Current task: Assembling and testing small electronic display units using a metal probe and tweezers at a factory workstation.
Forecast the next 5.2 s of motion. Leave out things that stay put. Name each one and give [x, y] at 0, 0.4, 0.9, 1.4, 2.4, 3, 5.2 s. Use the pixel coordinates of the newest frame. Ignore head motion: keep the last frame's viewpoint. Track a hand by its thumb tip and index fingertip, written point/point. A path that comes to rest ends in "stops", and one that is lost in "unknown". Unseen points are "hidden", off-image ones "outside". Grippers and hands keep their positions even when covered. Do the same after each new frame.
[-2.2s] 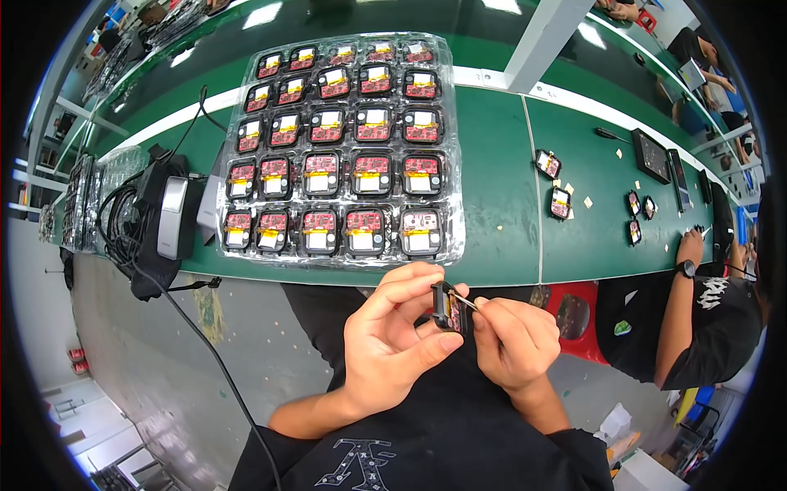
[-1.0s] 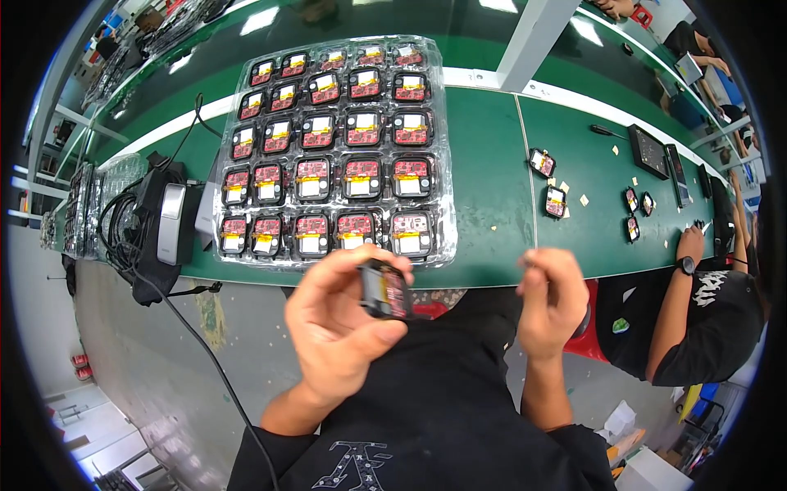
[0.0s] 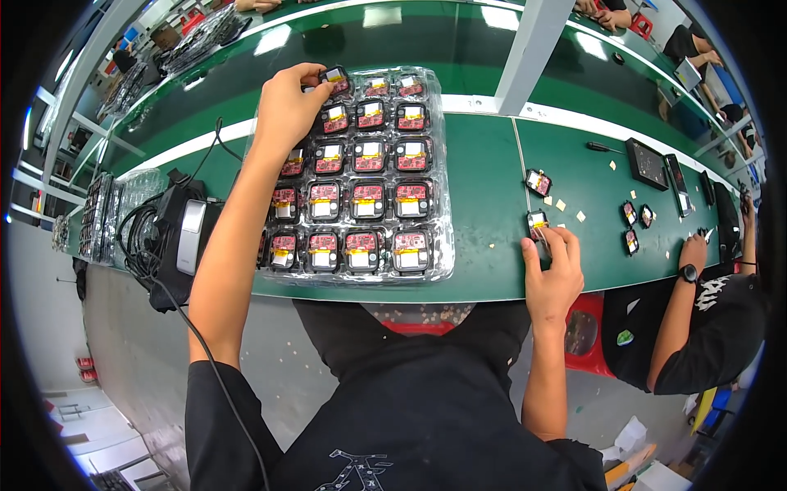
black display unit with red circuit board: [537, 223] [537, 224] [535, 228] [514, 294] [439, 309] [439, 314] hidden
metal tweezers: [542, 247] [542, 247] [544, 249] [544, 322] [472, 308] stops
left hand: [328, 83]/[322, 69] [326, 90]/[331, 70] [328, 92]/[344, 76] [445, 253]/[454, 203] [458, 355]/[445, 287] [458, 356]/[448, 288] unknown
right hand: [528, 242]/[543, 231] [529, 242]/[543, 231] [532, 243]/[544, 237] [500, 314]/[537, 285] [478, 307]/[480, 295] [471, 318]/[476, 307] [475, 315]/[478, 299]

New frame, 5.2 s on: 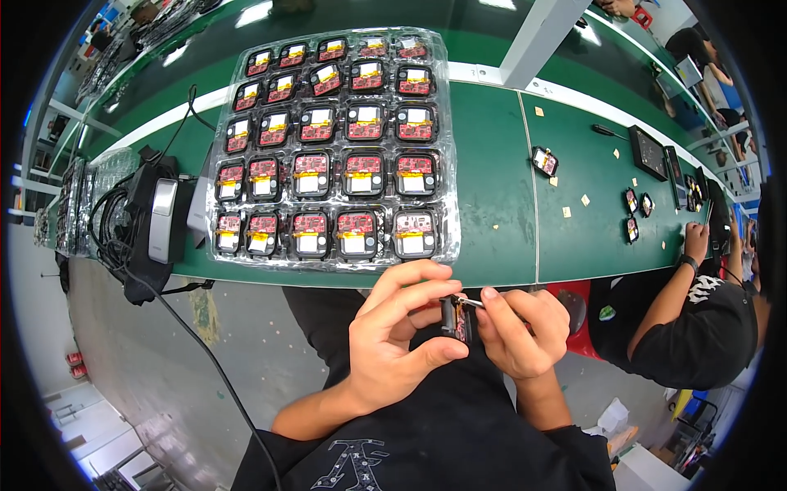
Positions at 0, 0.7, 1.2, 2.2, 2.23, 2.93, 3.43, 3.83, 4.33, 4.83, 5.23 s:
black display unit with red circuit board: hidden [456, 320] [459, 320] [454, 317] [454, 317] [455, 320] [452, 320] [451, 320] [422, 312] [351, 138] [366, 41]
metal tweezers: [476, 303] [478, 302] [479, 308] [472, 304] [472, 304] [474, 310] [475, 311] [470, 308] [486, 287] [548, 201] [545, 202]
right hand: [481, 304]/[488, 289] [476, 308]/[485, 290] [479, 311]/[489, 296] [473, 309]/[485, 297] [473, 309]/[485, 297] [471, 313]/[480, 304] [473, 311]/[483, 306] [468, 311]/[477, 305] [493, 289]/[502, 275] [536, 192]/[553, 177] [531, 193]/[549, 189]

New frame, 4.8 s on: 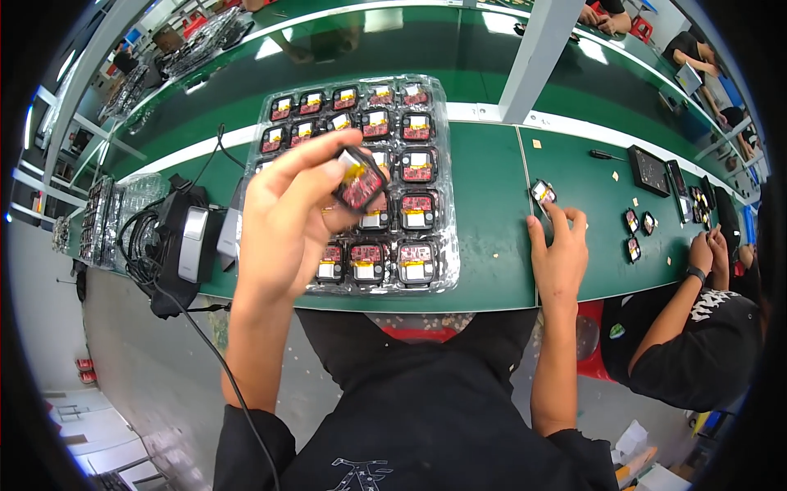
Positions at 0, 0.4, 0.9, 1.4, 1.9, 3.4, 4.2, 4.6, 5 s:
black display unit with red circuit board: [359, 180] [374, 88] [379, 95] stops
black display unit with red circuit board: [542, 194] [541, 204] [539, 213] [518, 252] [476, 303] [459, 302] [453, 311] [451, 315] [446, 314]
metal tweezers: [547, 227] [544, 228] [542, 232] [537, 292] [496, 318] [466, 301] [464, 308] stops
left hand: [332, 155]/[355, 135] [370, 76]/[366, 59] [368, 92]/[372, 85] [451, 284]/[466, 239] [473, 331]/[456, 270] [464, 340]/[442, 278] [462, 348]/[439, 285] stops
right hand: [535, 220]/[551, 204] [530, 221]/[547, 216] [526, 223]/[545, 221] [503, 279]/[529, 259] [472, 342]/[487, 300] [482, 312]/[481, 294] [480, 319]/[480, 301] stops

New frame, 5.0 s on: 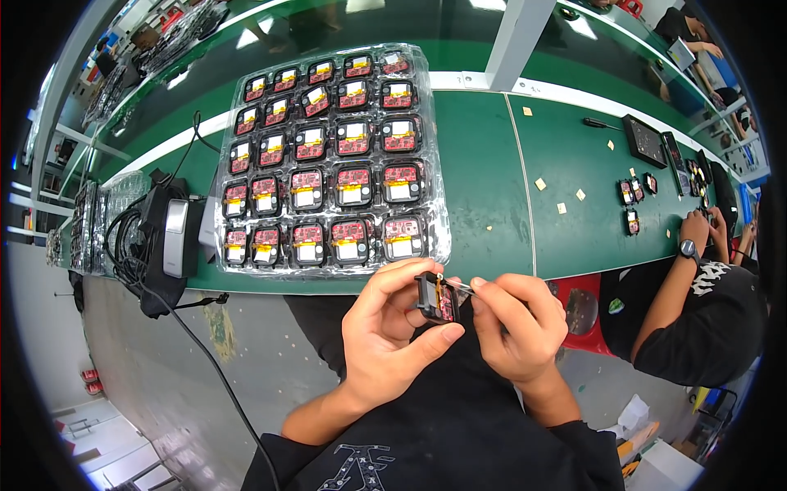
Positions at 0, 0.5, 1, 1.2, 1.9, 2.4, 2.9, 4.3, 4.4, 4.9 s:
black display unit with red circuit board: [438, 298] [441, 298] [439, 297] [441, 298] [432, 312] [367, 244] [420, 253] [463, 294] [464, 296] [449, 289]
black display unit with red circuit board: [631, 222] [631, 222] [631, 222] [631, 222] [631, 222] [632, 220] [545, 212] stops
metal tweezers: [464, 287] [461, 285] [459, 288] [460, 288] [482, 283] [623, 240] [555, 242] [476, 281] stops
left hand: [455, 333]/[429, 262] [457, 332]/[429, 263] [457, 330]/[431, 259] [457, 331]/[431, 261] [451, 350]/[419, 273] [395, 293]/[363, 190] [443, 305]/[410, 197] [477, 332]/[457, 261] [475, 334]/[457, 263] [465, 329]/[444, 255]
right hand: [476, 298]/[476, 280] [478, 296]/[474, 279] [470, 295]/[472, 282] [469, 294]/[470, 280] [494, 282]/[499, 269] [617, 232]/[634, 227] [546, 239]/[555, 218] [483, 291]/[492, 270] [482, 291]/[491, 271] [488, 282]/[495, 262]

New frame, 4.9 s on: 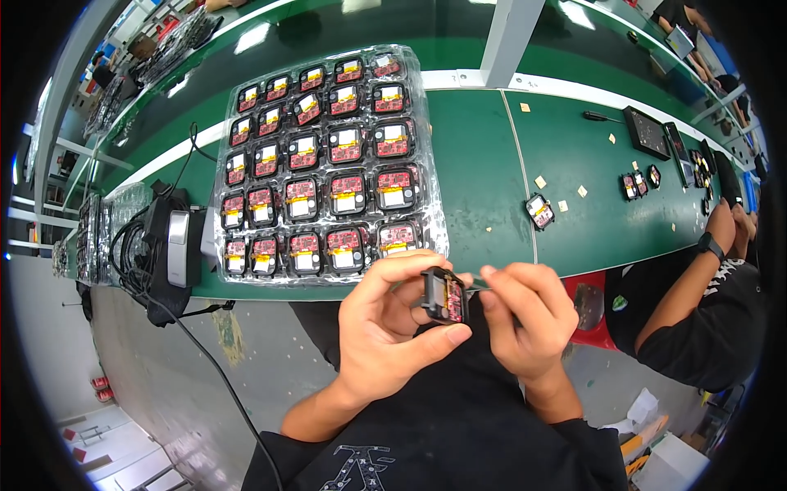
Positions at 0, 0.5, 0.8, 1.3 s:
black display unit with red circuit board: [445, 296] [359, 91] [383, 64] [385, 67]
metal tweezers: [477, 284] [554, 226] stops
left hand: [462, 335]/[439, 261] [364, 98]/[367, 66] [384, 57]/[379, 44] [382, 57]/[375, 50]
right hand: [487, 286]/[492, 267] [546, 218]/[560, 205] [543, 219]/[555, 209] [544, 220]/[553, 210]

